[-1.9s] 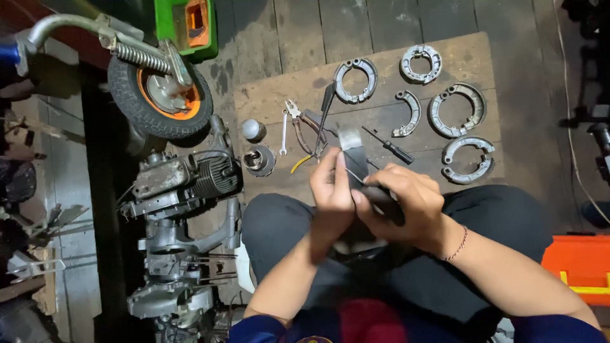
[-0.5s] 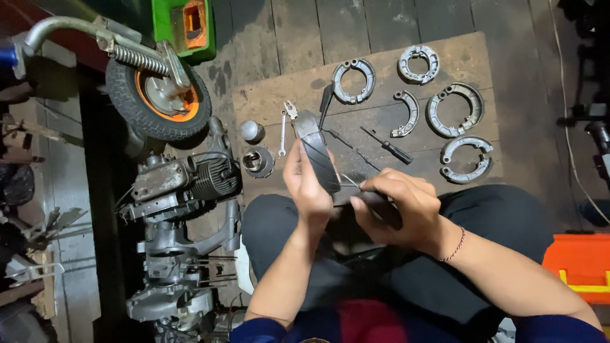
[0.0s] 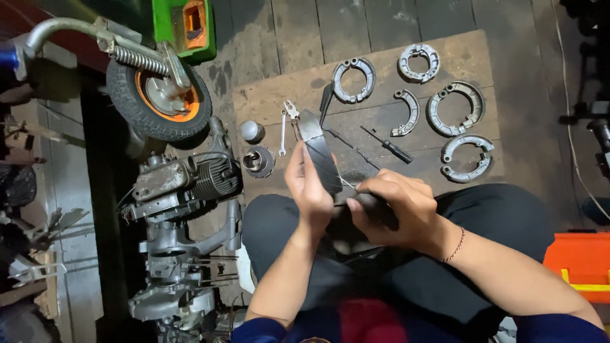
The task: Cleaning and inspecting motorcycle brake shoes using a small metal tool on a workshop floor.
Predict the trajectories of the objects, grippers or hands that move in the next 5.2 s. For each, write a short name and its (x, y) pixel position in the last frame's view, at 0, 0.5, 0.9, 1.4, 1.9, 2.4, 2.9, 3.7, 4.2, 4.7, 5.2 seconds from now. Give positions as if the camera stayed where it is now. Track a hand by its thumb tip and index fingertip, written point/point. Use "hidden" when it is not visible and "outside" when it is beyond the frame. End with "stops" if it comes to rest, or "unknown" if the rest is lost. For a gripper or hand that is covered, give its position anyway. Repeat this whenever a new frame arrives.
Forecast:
brake shoe with grooved dark lining: (321, 155) (349, 167) (355, 166) (334, 158) (348, 165) (335, 157) (338, 159) (335, 158) (320, 157) (303, 154) (308, 154)
small metal pick tool with dark handle: (375, 206) (376, 201) (378, 201) (376, 204) (378, 201) (376, 201) (376, 202) (375, 203) (370, 204) (380, 184) (380, 185)
left hand: (305, 150)/(327, 154) (341, 159)/(350, 159) (344, 158)/(354, 165) (320, 148)/(337, 161) (337, 160)/(346, 161) (322, 148)/(340, 163) (319, 150)/(340, 157) (318, 151)/(336, 158) (306, 144)/(327, 157) (295, 138)/(311, 151) (306, 141)/(317, 152)
right hand: (352, 198)/(359, 189) (355, 196)/(363, 184) (357, 195)/(364, 180) (352, 197)/(360, 186) (356, 192)/(364, 181) (353, 193)/(361, 182) (356, 195)/(362, 183) (352, 194)/(360, 183) (351, 197)/(355, 187) (394, 176)/(376, 174) (383, 185)/(373, 171)

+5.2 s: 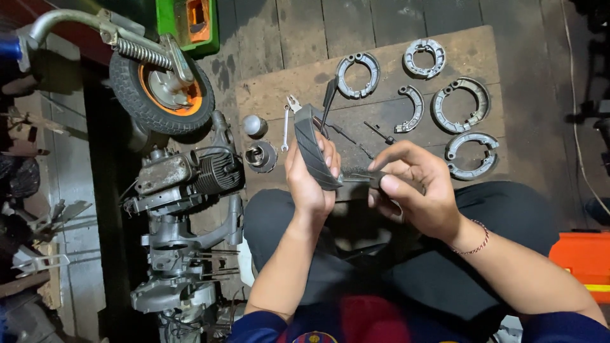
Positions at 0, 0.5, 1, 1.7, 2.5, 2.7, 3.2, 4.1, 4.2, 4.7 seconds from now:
brake shoe with grooved dark lining: (311, 150) (312, 151) (312, 150) (323, 149) (324, 149) (323, 149) (326, 150) (331, 150) (327, 150) (333, 150)
small metal pick tool with dark handle: (383, 181) (385, 189) (377, 205) (371, 195) stops
left hand: (309, 136)/(320, 147) (305, 135)/(320, 147) (306, 135)/(320, 147) (304, 131)/(328, 145) (302, 134)/(326, 143) (301, 136)/(326, 144) (306, 137)/(328, 145) (312, 137)/(333, 148) stops
right hand: (387, 181)/(377, 167) (368, 194)/(374, 173) (358, 202)/(362, 195) (353, 188)/(358, 185) stops

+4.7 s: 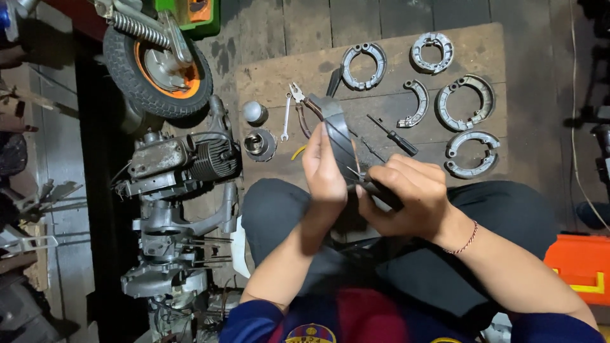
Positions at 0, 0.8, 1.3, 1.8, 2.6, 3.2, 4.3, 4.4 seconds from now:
brake shoe with grooved dark lining: (339, 142) (343, 141) (344, 141) (349, 143) (341, 138) (334, 135) (295, 120) (295, 120)
small metal pick tool with dark handle: (380, 192) (382, 193) (382, 193) (383, 192) (394, 189) (400, 182) (382, 174) (382, 174)
left hand: (321, 129)/(339, 140) (326, 135)/(343, 135) (326, 135)/(343, 133) (334, 136)/(350, 138) (321, 127)/(346, 129) (314, 119)/(337, 122) (281, 117)/(302, 111) (280, 117)/(302, 111)
right hand: (363, 183)/(368, 178) (364, 184)/(370, 181) (365, 183)/(370, 180) (364, 184)/(371, 181) (378, 182)/(387, 175) (382, 178)/(395, 163) (371, 171)/(380, 173) (371, 172)/(379, 174)

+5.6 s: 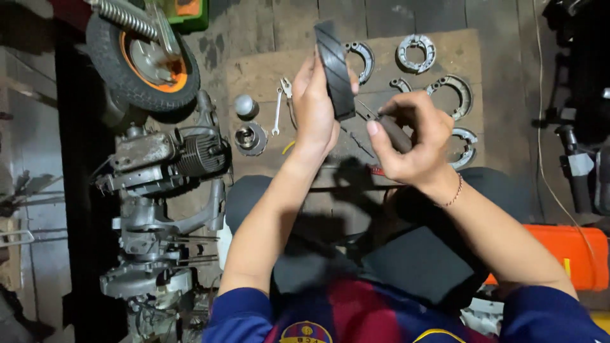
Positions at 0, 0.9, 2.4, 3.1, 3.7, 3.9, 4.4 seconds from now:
small metal pick tool with dark handle: (392, 131) (385, 120) (388, 128) (392, 130) (391, 128) (392, 128) (366, 161)
right hand: (373, 121)/(388, 105) (372, 109)/(379, 105) (375, 121)/(382, 107) (379, 123)/(388, 110) (376, 112)/(384, 107) (377, 113)/(389, 103) (359, 163)/(368, 151)

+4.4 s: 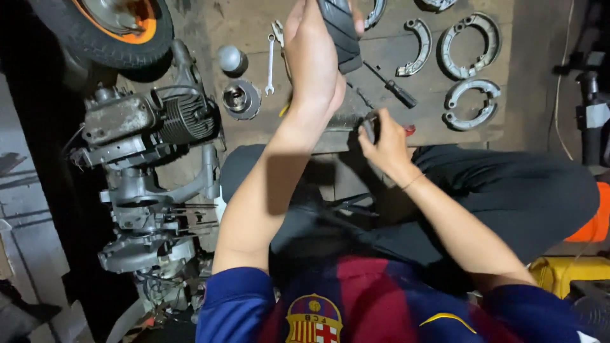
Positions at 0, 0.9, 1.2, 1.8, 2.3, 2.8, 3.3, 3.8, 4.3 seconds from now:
brake shoe with grooved dark lining: (340, 27) (339, 9) (350, 3) (371, 11) (373, 14) (375, 19) (375, 23) (377, 22) (376, 16)
small metal pick tool with dark handle: (370, 128) (373, 133) (403, 114) (443, 92) (433, 103) (426, 103) (430, 109) (431, 109) (424, 109)
left hand: outside outside outside outside outside outside/(388, 1) outside/(387, 6) outside/(387, 10) outside
right hand: (361, 130)/(372, 116) (366, 138)/(373, 140) (407, 102)/(410, 94) (428, 89)/(447, 57) (419, 98)/(436, 68) (411, 99)/(435, 74) (411, 97)/(423, 82) (412, 97)/(423, 84) (406, 94)/(424, 77)

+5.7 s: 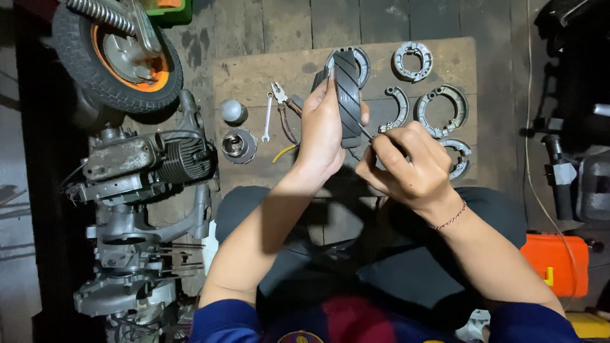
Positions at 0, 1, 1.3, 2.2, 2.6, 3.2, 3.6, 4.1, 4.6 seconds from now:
brake shoe with grooved dark lining: (348, 98) (341, 95) (344, 96) (348, 95) (349, 96) (354, 96) (360, 100) (373, 101) (360, 100)
left hand: (330, 69)/(350, 91) (324, 61)/(346, 92) (329, 66)/(349, 93) (327, 73)/(350, 91) (330, 76)/(352, 92) (338, 78)/(360, 95) (343, 81)/(363, 96) (355, 88)/(371, 97) (338, 78)/(362, 95)
right hand: (374, 138)/(375, 141) (373, 149)/(380, 144) (373, 147)/(379, 143) (374, 149)/(380, 145) stops

